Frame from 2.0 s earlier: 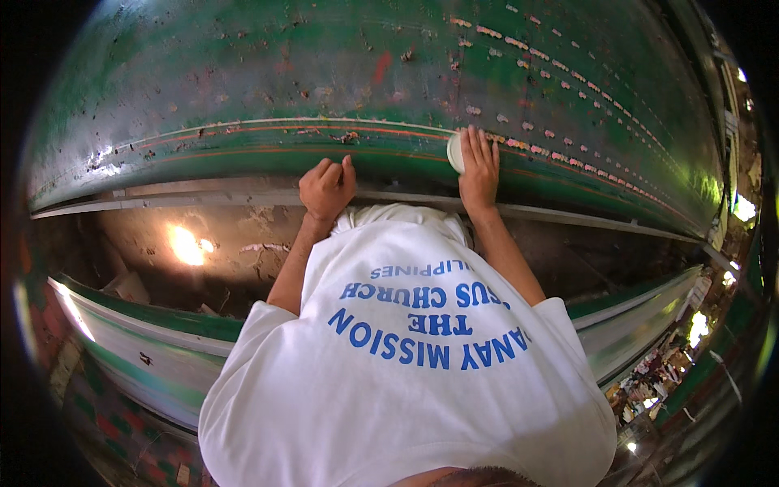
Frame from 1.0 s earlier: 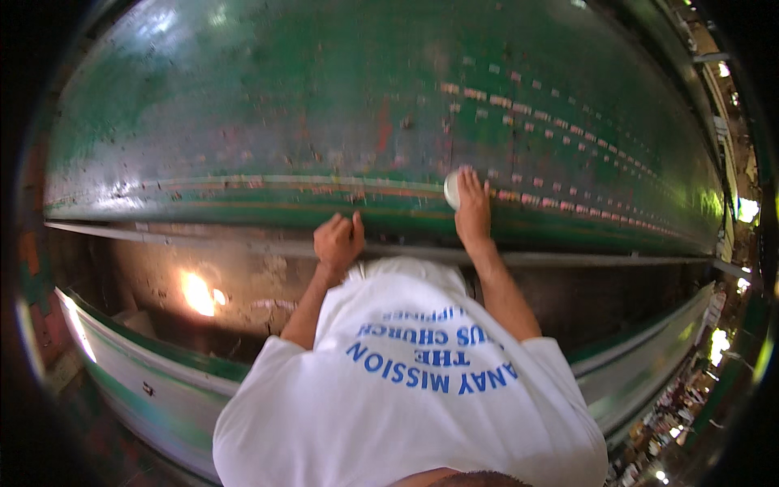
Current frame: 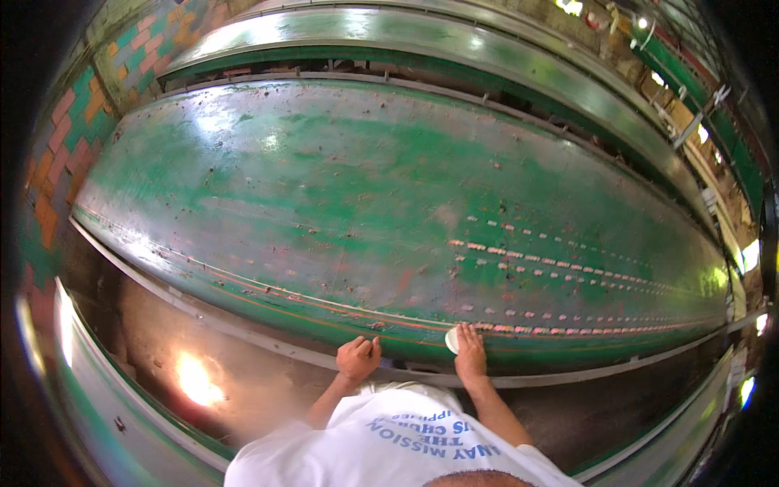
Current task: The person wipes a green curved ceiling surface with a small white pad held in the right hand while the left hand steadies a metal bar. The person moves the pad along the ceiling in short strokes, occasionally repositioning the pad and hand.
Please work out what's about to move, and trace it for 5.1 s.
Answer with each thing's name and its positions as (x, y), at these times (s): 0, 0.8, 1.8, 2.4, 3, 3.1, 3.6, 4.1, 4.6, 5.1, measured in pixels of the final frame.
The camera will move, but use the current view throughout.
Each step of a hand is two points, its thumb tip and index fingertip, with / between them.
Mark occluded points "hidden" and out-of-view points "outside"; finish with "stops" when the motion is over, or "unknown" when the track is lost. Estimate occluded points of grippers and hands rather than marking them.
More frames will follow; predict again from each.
small round white pad: (459, 340) (456, 332) (456, 344) (463, 320) (468, 329) (471, 316) (447, 300) (446, 296) (456, 299) (446, 302)
right hand: (461, 343)/(459, 322) (456, 337)/(458, 315) (456, 342)/(458, 322) (467, 327)/(463, 306) (474, 331)/(469, 311) (474, 322)/(470, 301) (452, 310)/(443, 286) (452, 305)/(443, 283) (462, 303)/(453, 282) (447, 302)/(444, 283)

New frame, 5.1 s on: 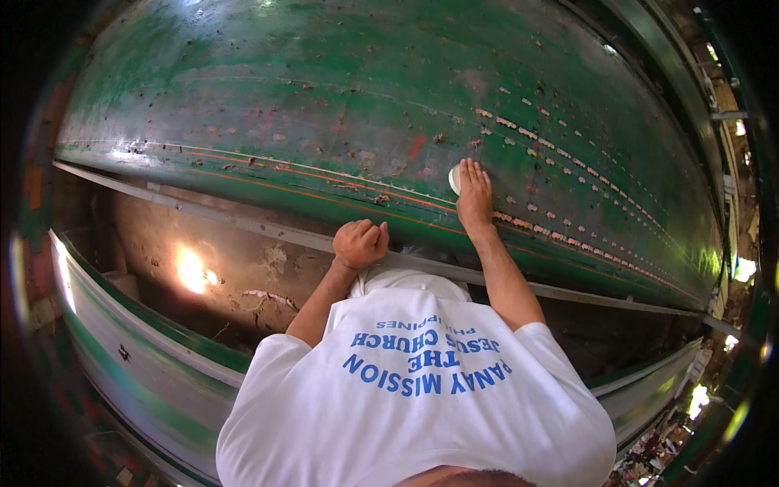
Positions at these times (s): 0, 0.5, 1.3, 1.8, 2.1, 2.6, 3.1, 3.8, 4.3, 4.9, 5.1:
small round white pad: (464, 179) (469, 165) (473, 162) (474, 143) (476, 122) (475, 135) (482, 118) (490, 124) (485, 119) stops
right hand: (465, 179)/(464, 157) (473, 170)/(470, 144) (479, 168)/(477, 140) (478, 143)/(477, 119) (480, 128)/(478, 107) (480, 140)/(480, 115) (484, 126)/(487, 106) (491, 128)/(491, 107) (486, 126)/(486, 105) (482, 133)/(482, 109) (483, 135)/(482, 107)

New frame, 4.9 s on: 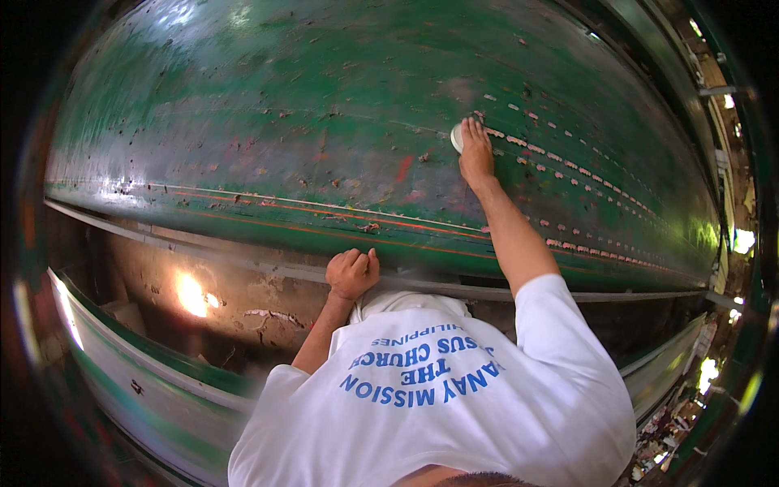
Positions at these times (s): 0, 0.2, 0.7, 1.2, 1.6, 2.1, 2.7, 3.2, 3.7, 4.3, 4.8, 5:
small round white pad: (464, 138) (466, 133) (476, 150) (480, 147) (482, 146) (490, 139) (489, 151) (488, 155) (486, 153) (489, 130) (491, 138) (495, 145)
right hand: (468, 142)/(466, 118) (469, 145)/(466, 116) (483, 155)/(477, 126) (485, 151)/(483, 127) (487, 151)/(487, 124) (491, 141)/(495, 124) (492, 149)/(498, 132) (489, 154)/(494, 137) (489, 152)/(494, 133) (490, 133)/(496, 117) (494, 142)/(499, 126) (498, 147)/(503, 128)

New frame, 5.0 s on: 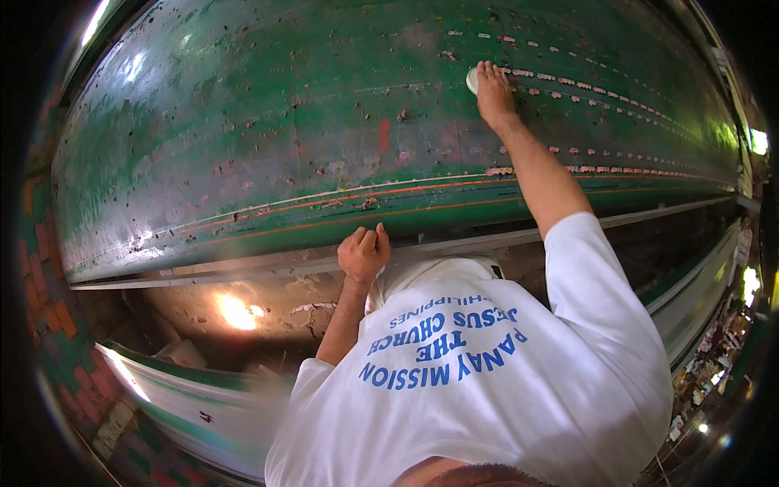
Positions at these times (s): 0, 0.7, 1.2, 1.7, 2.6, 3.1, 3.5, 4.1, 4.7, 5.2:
small round white pad: (480, 80) (482, 105) (472, 103) (475, 122) (482, 181) (476, 186) (478, 190) (490, 196) (469, 179) (517, 187)
left hand: (380, 225)/(373, 246) (375, 223)/(371, 244) (383, 221)/(379, 243) (408, 217)/(406, 238) (408, 210)/(404, 231) (406, 213)/(403, 233) unknown
right hand: (484, 82)/(483, 61) (486, 106)/(482, 83) (472, 99)/(468, 79) (470, 123)/(463, 100) (478, 180)/(466, 162) (474, 185)/(459, 167) (478, 191)/(463, 173) (485, 192)/(470, 177) (475, 175)/(454, 157) (542, 177)/(528, 147)

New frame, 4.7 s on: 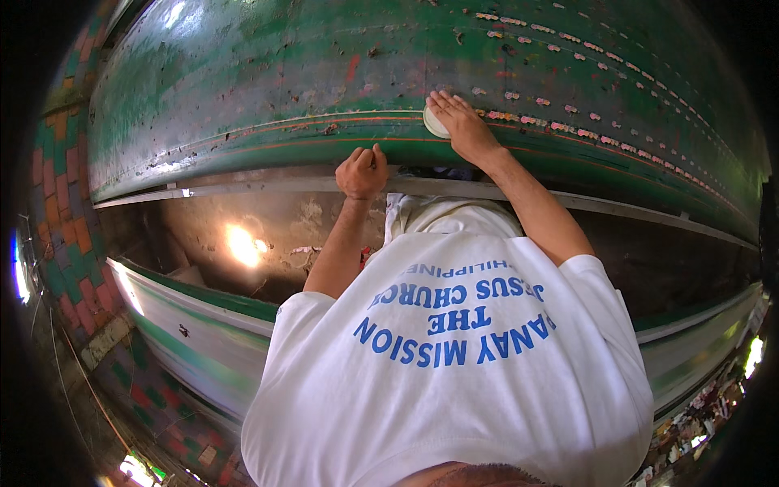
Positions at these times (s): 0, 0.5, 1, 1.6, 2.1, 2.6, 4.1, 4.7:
small round white pad: (441, 119) (496, 136) (496, 136) (492, 136) (507, 147) (499, 104) (477, 94) (467, 85)
right hand: (454, 120)/(432, 99) (531, 134)/(516, 98) (513, 128)/(509, 105) (477, 139)/(479, 114) (488, 144)/(496, 118) (483, 110)/(496, 87) (461, 67)/(470, 68) (454, 61)/(464, 63)

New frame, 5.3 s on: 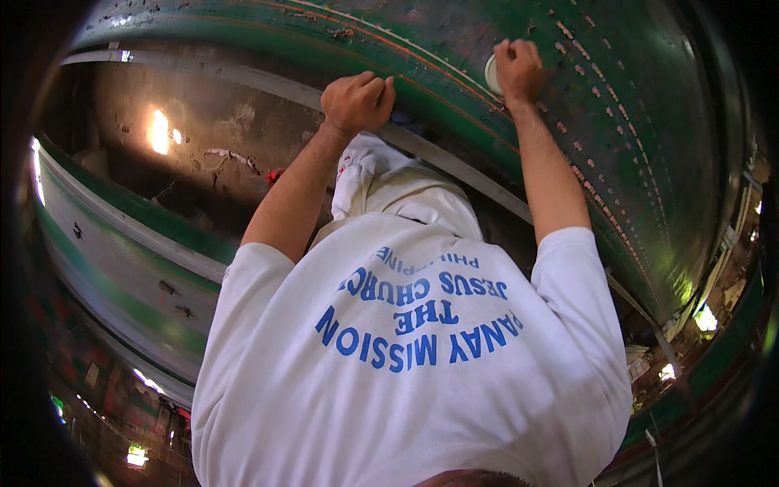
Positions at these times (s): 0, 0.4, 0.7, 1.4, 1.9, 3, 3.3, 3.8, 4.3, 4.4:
small round white pad: (502, 74) (512, 73) (516, 82) (500, 85) (519, 87) (526, 92) (530, 95) (533, 103) (532, 103) (527, 106)
right hand: (503, 41)/(509, 48) (513, 44)/(518, 53) (520, 51)/(524, 59) (508, 51)/(512, 58) (525, 60)/(528, 69) (528, 67)/(530, 75) (529, 72)/(531, 79) (540, 75)/(542, 82) (540, 71)/(542, 76) (533, 74)/(535, 78)

